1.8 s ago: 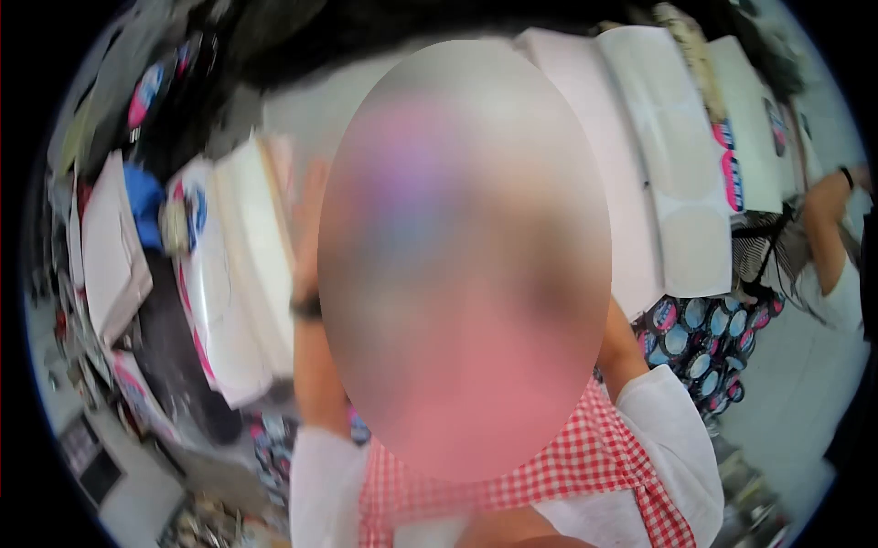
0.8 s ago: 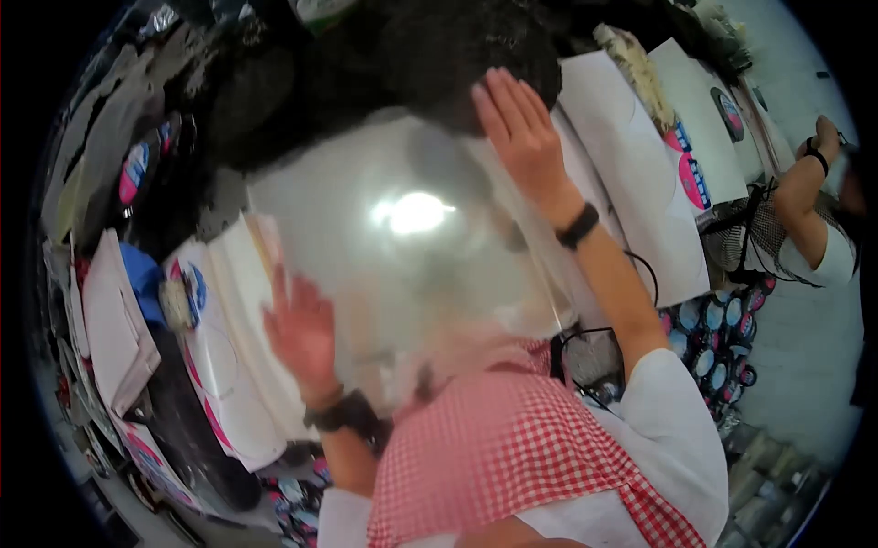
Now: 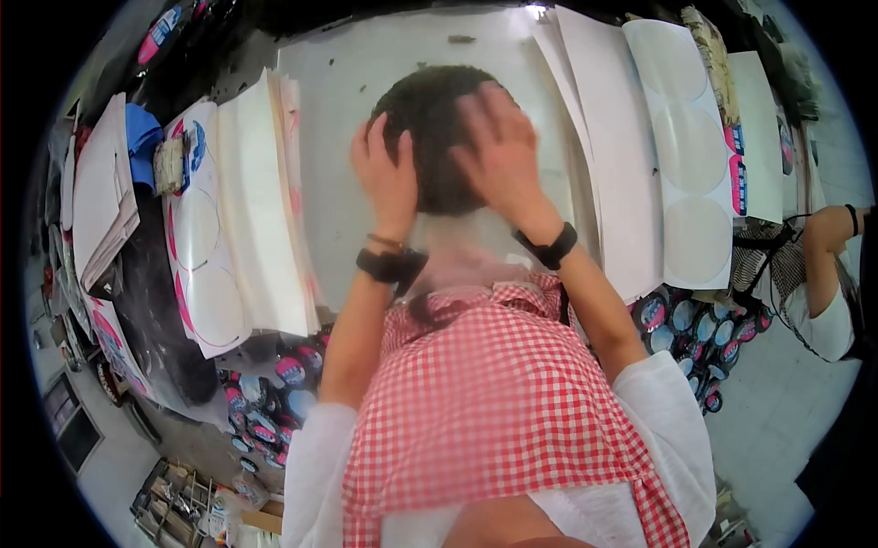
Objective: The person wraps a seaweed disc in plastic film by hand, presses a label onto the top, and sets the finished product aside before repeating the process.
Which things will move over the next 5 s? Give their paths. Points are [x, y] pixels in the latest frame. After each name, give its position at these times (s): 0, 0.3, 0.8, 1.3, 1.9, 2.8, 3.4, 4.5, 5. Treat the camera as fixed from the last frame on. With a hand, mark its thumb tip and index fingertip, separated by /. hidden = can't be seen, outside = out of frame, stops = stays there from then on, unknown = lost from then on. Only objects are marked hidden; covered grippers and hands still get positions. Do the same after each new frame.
dark round seaweed disc: [444, 138] [441, 144] [438, 153] [432, 155] [431, 129] [428, 120] [427, 117] [425, 118] [436, 123]
clear plastic film sheet: [432, 158] [432, 158] [434, 178] [436, 170] [432, 147] [429, 127] [428, 128] [421, 144] [408, 128]
glossy white label backing sheet: [690, 148] [690, 148] [690, 148] [690, 148] [690, 148] [690, 148] [690, 148] [690, 148] [688, 129]
left hand: [408, 135]/[385, 117] [386, 278]/[374, 260] [374, 272]/[370, 271] [394, 217]/[394, 211] [451, 167]/[419, 130] [427, 140]/[420, 105] [425, 135]/[410, 107] [449, 117]/[452, 89] [440, 111]/[450, 91]
right hand: [454, 148]/[467, 99] [432, 182]/[430, 141] [437, 185]/[432, 144] [447, 198]/[446, 180] [485, 184]/[497, 155] [442, 138]/[452, 113] [431, 132]/[434, 101] [447, 126]/[461, 88] [703, 189]/[739, 195]

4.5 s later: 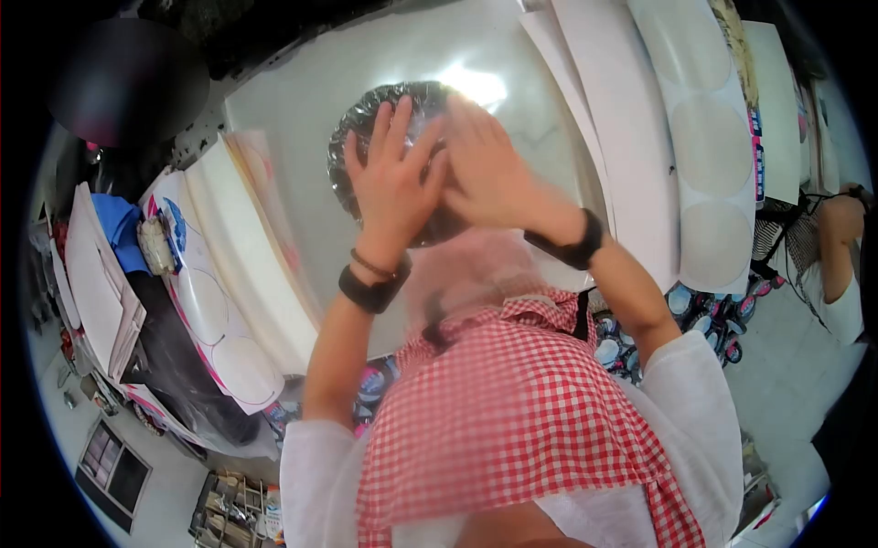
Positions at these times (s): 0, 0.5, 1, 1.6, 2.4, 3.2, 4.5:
round light blue label: hidden hidden [720, 244] [716, 235] [718, 236] [768, 266] [402, 173]
left hand: [439, 154]/[437, 119] [427, 147]/[434, 119] [426, 142]/[428, 112] [424, 142]/[426, 112] [424, 142]/[429, 113] [428, 150]/[417, 139] [300, 212]/[291, 168]
right hand: [438, 171]/[447, 116] [724, 197]/[761, 201] [663, 258]/[672, 246] [695, 257]/[700, 254] [688, 245]/[700, 245] [747, 282]/[743, 240] [367, 182]/[357, 141]

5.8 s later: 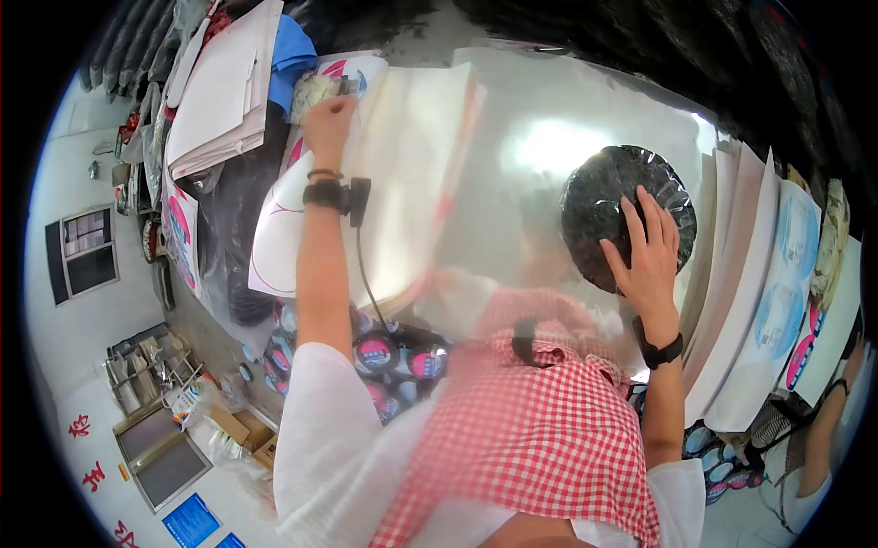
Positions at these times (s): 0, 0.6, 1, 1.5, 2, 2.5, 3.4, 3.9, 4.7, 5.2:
dark round seaweed disc: [628, 219] [615, 203] [614, 196] [606, 190] hidden hidden hidden hidden hidden hidden
dark round seaweed disc: hidden hidden hidden hidden [797, 71] [800, 139] [603, 238] [598, 243] [611, 244] [610, 225]
clear plastic film sheet: [628, 219] [615, 203] [614, 196] hidden hidden hidden hidden hidden hidden hidden
clear plastic film sheet: hidden hidden hidden hidden [554, 197] [554, 197] [554, 197] [554, 197] [563, 191] [574, 175]
round pink and blue label: hidden [221, 183] [613, 194] [606, 190] hidden hidden hidden hidden hidden hidden
white backing sheet with pink rings: [295, 185] [442, 196] [442, 196] hidden hidden hidden hidden hidden hidden hidden
left hand: [351, 100]/[346, 99] [306, 218]/[292, 174] [591, 238]/[618, 218] [543, 154]/[552, 137] [257, 298]/[288, 150] [398, 201]/[478, 134] [604, 243]/[624, 220] [528, 279]/[540, 240] [489, 309]/[488, 303] [600, 285]/[597, 246]
right hand: [612, 240]/[629, 200] [652, 244]/[680, 214] [643, 238]/[672, 208] [653, 241]/[682, 206] [776, 83]/[790, 61] [774, 175]/[789, 149] [629, 289]/[634, 288] [587, 276]/[602, 239] [595, 279]/[610, 240] [604, 272]/[614, 268]

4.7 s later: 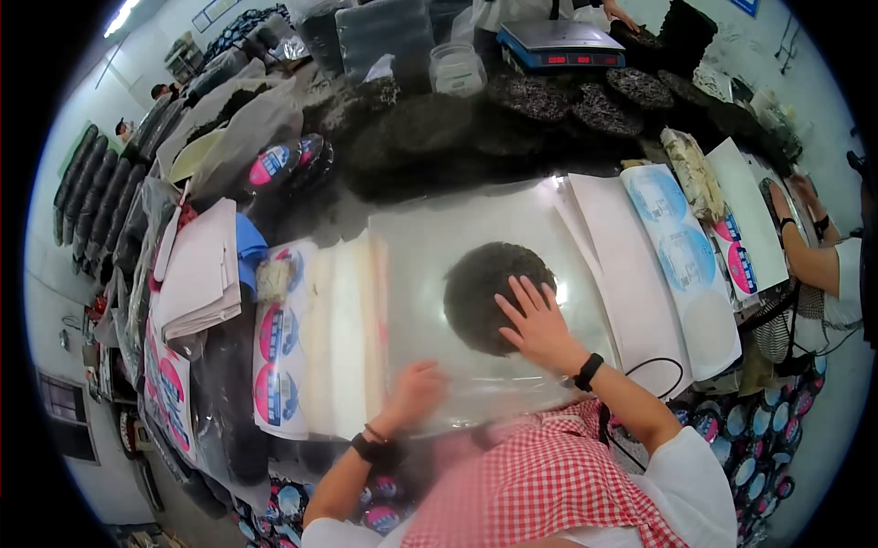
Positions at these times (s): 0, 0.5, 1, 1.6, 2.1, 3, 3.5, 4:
dark round seaweed disc: [499, 299] [492, 287] [493, 279] [488, 277] [487, 273] [482, 278] [481, 281] [487, 283]
clear plastic film sheet: [480, 308] [480, 290] [482, 285] [483, 285] [487, 290] [482, 312] [467, 310] [453, 293]
left hand: [444, 397]/[442, 394] [508, 330]/[486, 302] [490, 300]/[474, 273] [489, 290]/[481, 275] [489, 272]/[476, 258] [491, 267]/[486, 253] [483, 279]/[495, 262] [498, 274]/[492, 267]
right hand: [504, 329]/[496, 296] [509, 322]/[518, 318] [508, 301]/[512, 271] [491, 298]/[496, 277] [490, 280]/[492, 251] [487, 281]/[485, 268] [493, 295]/[505, 258] [625, 266]/[624, 260]

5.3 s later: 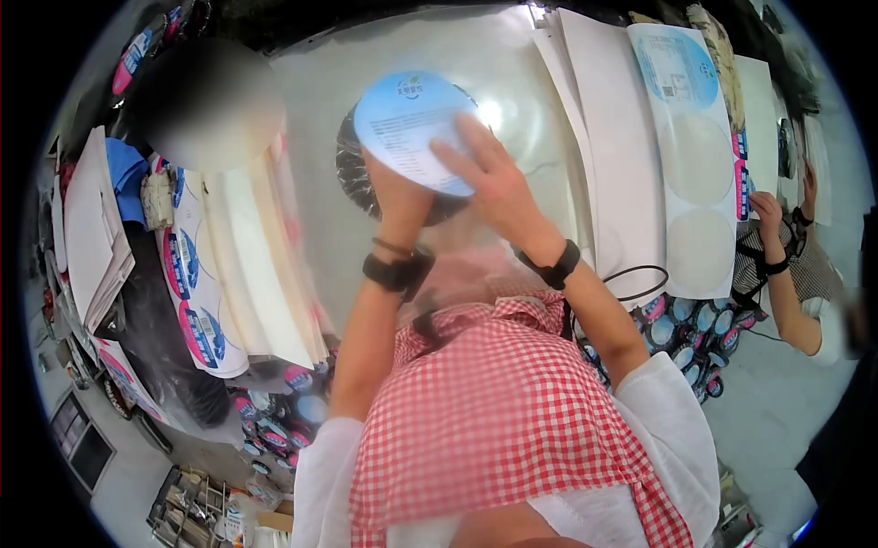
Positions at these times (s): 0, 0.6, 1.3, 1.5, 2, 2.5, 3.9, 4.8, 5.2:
dark round seaweed disc: [414, 151] [406, 152] [408, 153] [423, 143] [432, 162] [427, 164] [422, 153] [417, 150] hidden
clear plastic film sheet: [414, 151] [406, 152] [408, 153] [423, 143] [432, 162] [427, 164] [422, 153] [417, 150] hidden
round light blue label: [418, 132] [408, 148] [408, 145] [409, 147] hidden hidden hidden hidden hidden
round pink and blue label: [200, 333] [200, 333] [200, 333] [200, 333] [200, 333] [203, 331] [156, 248] [408, 148] hidden
left hand: [430, 148]/[418, 126] [362, 145]/[362, 109] [346, 189]/[321, 165] [404, 198]/[386, 164] [244, 318]/[250, 315] [233, 335]/[217, 333] [267, 278]/[243, 261] [349, 158]/[331, 122] [155, 473]/[82, 384]
right hand: [468, 172]/[437, 138] [396, 136]/[396, 94] [474, 158]/[501, 118] [444, 181]/[454, 111] [412, 179]/[400, 132] [412, 167]/[400, 124] [474, 163]/[487, 113] [483, 158]/[492, 103] outside

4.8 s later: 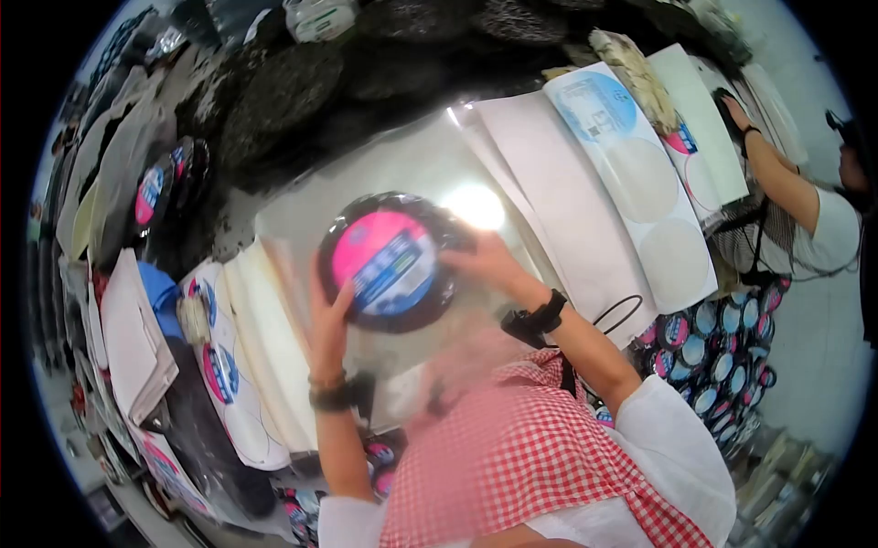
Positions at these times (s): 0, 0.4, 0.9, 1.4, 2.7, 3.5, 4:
dark round seaweed disc: hidden [409, 26] [412, 47] [412, 284] [419, 278] [409, 264] [406, 254]
clear plastic film sheet: hidden [409, 266] [409, 266] [409, 266] [421, 284] [416, 266] [408, 242]
left hand: [343, 277]/[325, 251] [200, 507]/[143, 433] [218, 367]/[225, 295] [338, 314]/[320, 299] [402, 394]/[396, 391] [433, 282]/[397, 258] [427, 281]/[414, 253]
right hand: [441, 255]/[438, 209] [410, 70]/[404, 32] [423, 87]/[409, 62] [461, 304]/[462, 251] [419, 305]/[401, 278] [433, 292]/[435, 265] [421, 282]/[417, 258]

